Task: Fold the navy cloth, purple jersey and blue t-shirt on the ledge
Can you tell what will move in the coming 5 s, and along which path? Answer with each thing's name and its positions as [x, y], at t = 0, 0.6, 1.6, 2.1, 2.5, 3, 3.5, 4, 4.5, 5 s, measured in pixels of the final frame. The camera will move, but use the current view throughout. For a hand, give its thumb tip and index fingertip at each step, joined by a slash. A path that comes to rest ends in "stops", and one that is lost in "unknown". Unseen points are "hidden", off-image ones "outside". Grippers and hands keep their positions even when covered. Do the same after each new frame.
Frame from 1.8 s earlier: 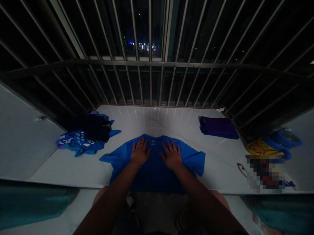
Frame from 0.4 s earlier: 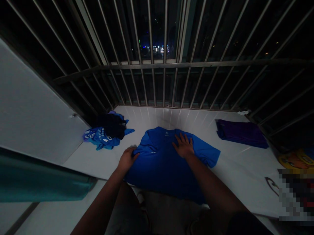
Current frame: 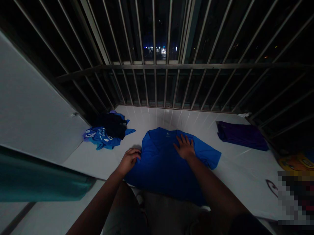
left hand: [136, 157]/[139, 158] [134, 157]/[137, 154] [135, 157]/[138, 155] [134, 158]/[139, 155] [135, 157]/[139, 158] [135, 151]/[137, 152] [153, 141]/[149, 135] [151, 140]/[148, 132] [178, 143]/[177, 142] [188, 139]/[191, 134]

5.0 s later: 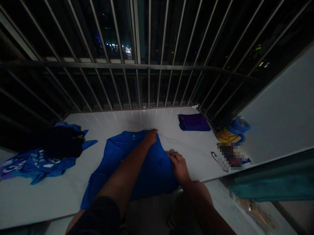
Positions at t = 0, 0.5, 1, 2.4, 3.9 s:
blue t-shirt: [133, 164] [135, 166] [136, 166] [135, 173] [138, 173]
left hand: [157, 136]/[159, 131] [157, 145]/[161, 141] [107, 144]/[108, 145] [101, 156]/[105, 154] [103, 166]/[105, 160]
right hand: [173, 160]/[167, 155] [175, 162]/[167, 155] [166, 150]/[166, 147] [163, 151]/[159, 149] [166, 163]/[163, 158]

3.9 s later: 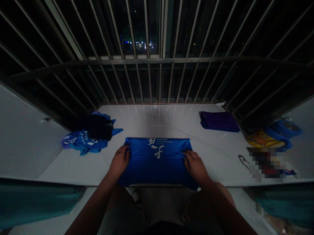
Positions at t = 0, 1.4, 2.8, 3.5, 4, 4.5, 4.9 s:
blue t-shirt: [158, 162] [161, 157] [162, 157] [163, 162] stops
left hand: [128, 151]/[130, 147] [142, 142]/[139, 134] [137, 136]/[138, 130] [130, 145]/[134, 143] [125, 164]/[132, 159] [122, 185]/[134, 175] [121, 177]/[126, 173]
right hand: [186, 158]/[182, 153] [177, 144]/[178, 136] [179, 139]/[178, 127] [192, 147]/[186, 145] [200, 162]/[194, 161] [201, 181]/[192, 168] [205, 177]/[198, 174]

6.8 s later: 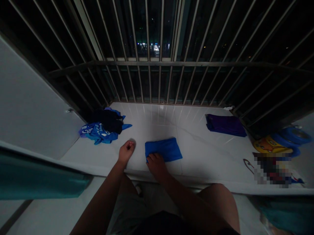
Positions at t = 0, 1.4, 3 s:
blue t-shirt: [164, 150] [176, 156] hidden
left hand: [133, 145]/[134, 145] [175, 166]/[170, 153] [158, 140]/[152, 133]
right hand: [147, 164]/[147, 161] [189, 154]/[197, 153] unknown

